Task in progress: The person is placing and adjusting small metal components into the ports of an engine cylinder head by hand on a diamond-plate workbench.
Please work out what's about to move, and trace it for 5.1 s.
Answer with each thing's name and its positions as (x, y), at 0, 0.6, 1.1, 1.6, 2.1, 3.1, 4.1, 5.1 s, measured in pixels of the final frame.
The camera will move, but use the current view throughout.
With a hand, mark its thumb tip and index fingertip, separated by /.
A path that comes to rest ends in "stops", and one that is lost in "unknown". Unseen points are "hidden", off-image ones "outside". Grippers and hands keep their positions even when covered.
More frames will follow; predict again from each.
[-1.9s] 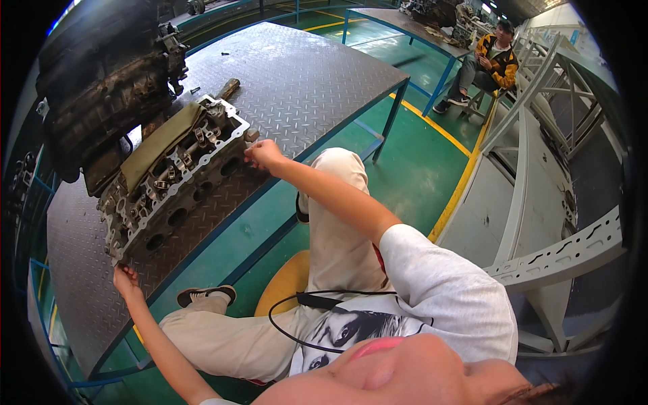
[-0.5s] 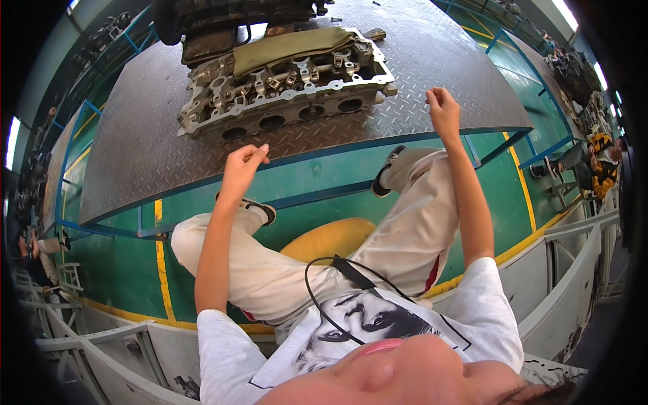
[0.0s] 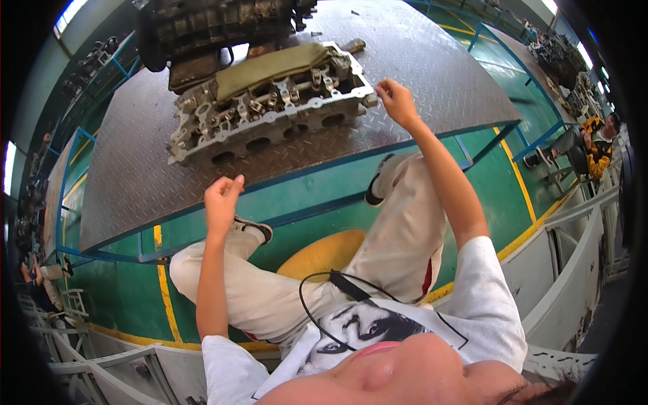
small dark metal bolt: (379, 93) (355, 124) (351, 125) (340, 141) (418, 108) (415, 132) (439, 123) hidden
small dark metal bolt: (236, 181) (258, 187) (256, 187) (258, 185) (249, 184) (213, 173) (223, 169) hidden
left hand: (241, 177)/(238, 192) (262, 188)/(252, 201) (261, 187)/(256, 197) (262, 184)/(259, 192) (249, 181)/(250, 192) (210, 171)/(219, 176) (220, 166)/(227, 172) (198, 171)/(207, 177)
right hand: (377, 89)/(379, 89) (354, 117)/(354, 122) (354, 118)/(353, 121) (343, 133)/(342, 136) (420, 105)/(417, 107) (419, 122)/(417, 123) (434, 106)/(432, 107) (390, 129)/(390, 131)

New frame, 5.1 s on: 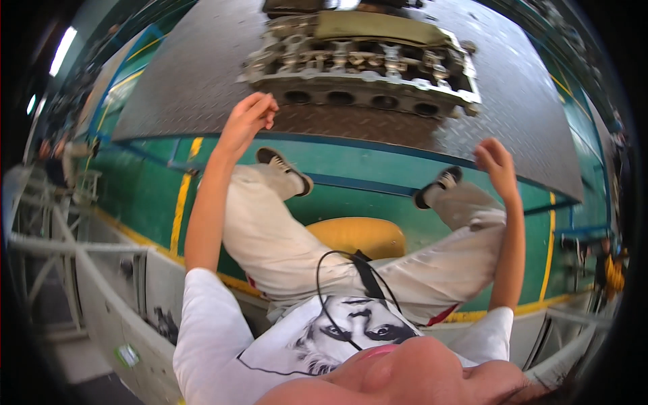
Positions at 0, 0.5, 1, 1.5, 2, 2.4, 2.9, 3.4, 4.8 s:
left hand: (274, 97)/(280, 107) (373, 110)/(374, 116) (375, 99)/(379, 107) (375, 102)/(378, 109) (380, 106)/(379, 118) (377, 105)/(379, 116) (381, 109)/(378, 122) (380, 109)/(378, 117) (383, 114)/(377, 124)
right hand: (480, 148)/(478, 150) (398, 129)/(399, 126) (383, 119)/(385, 120) (377, 121)/(380, 121) (374, 119)/(377, 121) (375, 117)/(379, 119) (377, 117)/(381, 119) (382, 115)/(382, 116) (386, 119)/(388, 119)

